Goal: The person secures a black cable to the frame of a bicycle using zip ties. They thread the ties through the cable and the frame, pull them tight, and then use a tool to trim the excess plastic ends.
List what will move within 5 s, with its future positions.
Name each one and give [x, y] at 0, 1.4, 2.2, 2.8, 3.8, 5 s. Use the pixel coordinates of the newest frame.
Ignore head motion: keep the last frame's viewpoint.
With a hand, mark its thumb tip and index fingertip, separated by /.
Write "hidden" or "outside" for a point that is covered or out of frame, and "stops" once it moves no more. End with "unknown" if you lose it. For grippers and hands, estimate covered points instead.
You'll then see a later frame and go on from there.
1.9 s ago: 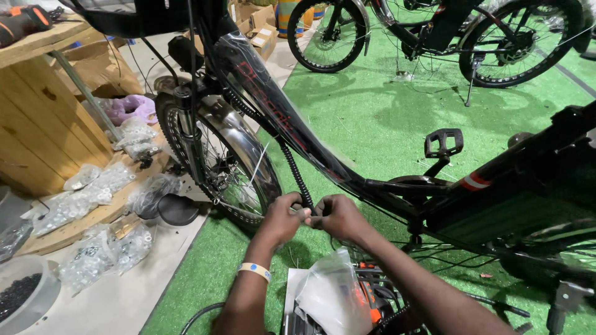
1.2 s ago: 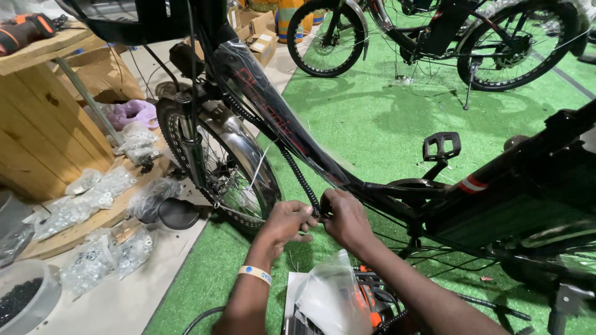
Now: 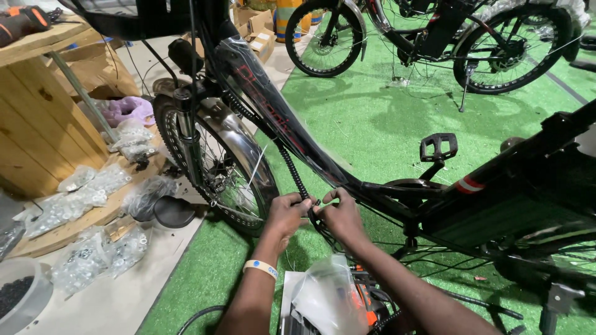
left hand: [306, 200]/[308, 199] [308, 207]/[304, 200] [303, 210]/[309, 220] [306, 210]/[310, 220] [311, 206]/[310, 203] [312, 205]/[314, 199]
right hand: [323, 211]/[325, 203] [319, 210]/[315, 212] [312, 217]/[318, 204] [308, 222]/[312, 206] [327, 216]/[324, 211] [324, 207]/[321, 200]

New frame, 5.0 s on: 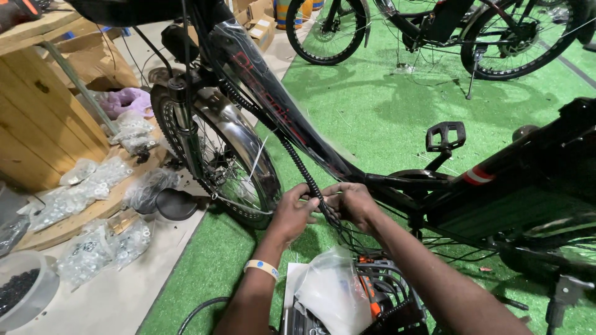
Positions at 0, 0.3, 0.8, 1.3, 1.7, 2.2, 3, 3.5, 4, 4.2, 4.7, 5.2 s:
black spiral-wrapped cable bundle: [306, 175] [307, 175] [305, 176] [304, 175] [298, 175] [301, 174] [295, 169] [297, 155] [301, 155] stops
left hand: [314, 200]/[317, 193] [312, 204]/[313, 194] [312, 203]/[312, 197] [309, 203]/[309, 201] [316, 207]/[312, 201] [305, 196]/[305, 197] [296, 178]/[294, 175] [300, 166]/[307, 166] [301, 170]/[306, 170] [302, 169]/[307, 167] [296, 172]/[298, 164] [298, 174]/[298, 167]
right hand: [327, 202]/[324, 195] [328, 208]/[322, 203] [329, 206]/[331, 204] [318, 220]/[326, 213] [313, 219]/[319, 208] [314, 213]/[320, 200] [313, 215]/[317, 214] [312, 183]/[313, 184] [324, 196]/[326, 196] [331, 199]/[334, 205] [326, 210]/[331, 194] [335, 186]/[330, 186]

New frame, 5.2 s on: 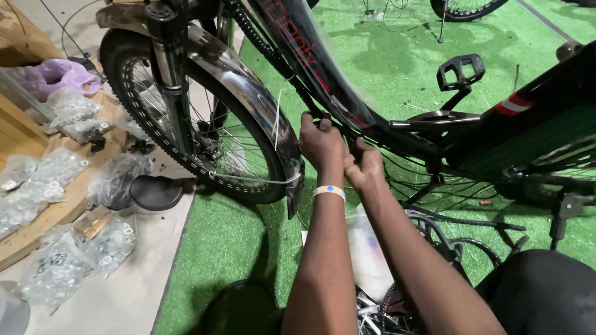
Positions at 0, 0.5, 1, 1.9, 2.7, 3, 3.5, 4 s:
black spiral-wrapped cable bundle: [312, 108] [314, 109] [318, 107] [324, 120] [322, 129] [322, 129] [322, 129] [320, 124]
clear plastic bag of zip ties: [367, 256] [367, 256] [367, 256] [373, 256] [382, 251] [388, 242] [373, 242] [379, 246]
left hand: [323, 124]/[321, 116] [322, 125]/[322, 120] [326, 123]/[325, 117] [340, 135]/[342, 137] [356, 204]/[350, 212] [352, 208]/[348, 217] [345, 181]/[330, 176] [345, 139]/[335, 144]
right hand: [357, 135]/[350, 136] [353, 141]/[350, 137] [355, 136]/[352, 133] [369, 198]/[372, 204] [402, 226]/[404, 221] [344, 259]/[342, 253] [352, 268]/[348, 259] [336, 270]/[349, 269]

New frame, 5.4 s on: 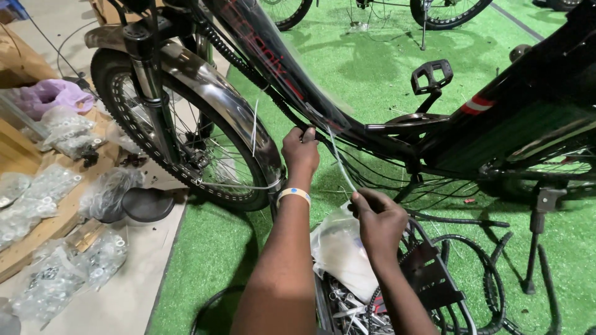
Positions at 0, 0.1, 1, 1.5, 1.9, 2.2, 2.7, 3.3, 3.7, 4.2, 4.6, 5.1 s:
white zip tie: [339, 162] [330, 167] [338, 169] [338, 172] [334, 175] [330, 179] [334, 173] [329, 141] [326, 137] [324, 138] [325, 142] [323, 145]
left hand: [310, 132]/[311, 131] [308, 131]/[310, 130] [311, 133]/[313, 134] [312, 136]/[314, 136] [311, 136]/[314, 136] [313, 136]/[308, 134] [309, 134]/[310, 133] [312, 134]/[305, 118] [316, 133]/[319, 124] [312, 132]/[309, 118] [311, 142]/[309, 138] [315, 144]/[311, 141]
right hand: [354, 198]/[361, 190] [346, 203]/[350, 198] [345, 212]/[343, 210] [346, 215]/[342, 213] [342, 218]/[338, 217] [340, 219]/[334, 218] [341, 208]/[340, 209] [335, 156]/[334, 156] [323, 151]/[323, 149] [318, 153]/[318, 149] [323, 157]/[319, 148] [319, 159]/[323, 154]

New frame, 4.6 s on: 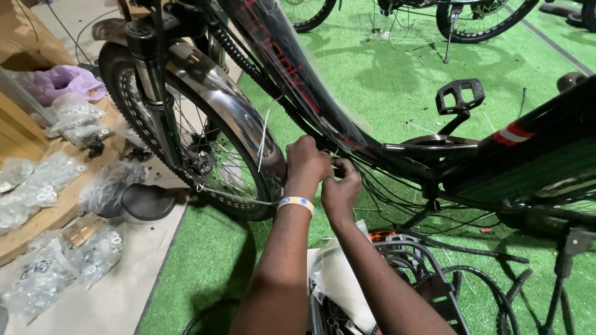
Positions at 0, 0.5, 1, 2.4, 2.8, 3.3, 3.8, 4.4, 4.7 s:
left hand: [320, 155]/[318, 150] [325, 159]/[320, 155] [326, 159]/[319, 155] [324, 166]/[327, 166] [331, 169]/[327, 163] [328, 169]/[325, 168] [330, 164]/[326, 176] [325, 181]/[322, 188] [328, 148]/[324, 147]
right hand: [332, 173]/[328, 163] [328, 176]/[332, 170] [326, 186]/[331, 181] [333, 175]/[333, 173] [336, 170]/[337, 170] [335, 164]/[337, 162] [330, 164]/[326, 170] [335, 156]/[331, 156] [337, 157]/[334, 158]

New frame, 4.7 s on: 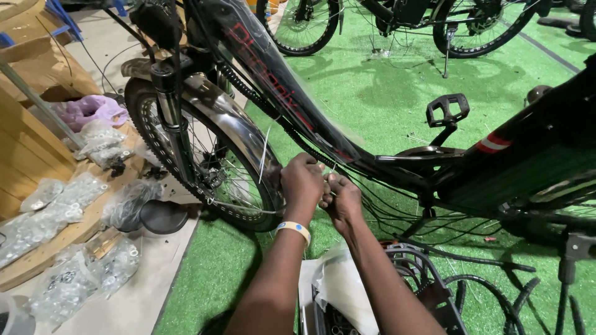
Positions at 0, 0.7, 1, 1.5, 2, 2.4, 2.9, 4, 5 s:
black spiral-wrapped cable bundle: [304, 145] [302, 144] [302, 142] [304, 146] [304, 145] [307, 146] [309, 146] [320, 154] [312, 153]
white zip tie: [331, 177] [328, 178] [330, 171] [333, 175] [334, 183] [335, 189] [336, 196] hidden [327, 177]
clear plastic bag of zip ties: [342, 288] [342, 288] [342, 288] [342, 288] [342, 288] [342, 288] [342, 288] [342, 288] [362, 293]
left hand: [320, 166]/[317, 166] [326, 171]/[320, 166] [323, 170]/[317, 166] [330, 162]/[324, 168] [332, 169]/[327, 167] [332, 173]/[323, 168] [339, 164]/[333, 165] [369, 177]/[365, 175] [335, 182]/[329, 173]
right hand: [331, 175]/[327, 176] [323, 185]/[326, 182] [319, 185]/[320, 183] [332, 185]/[332, 184] [325, 186]/[324, 184] [323, 179]/[316, 181] [349, 191]/[343, 195] [418, 206]/[416, 203] [376, 252]/[379, 250]

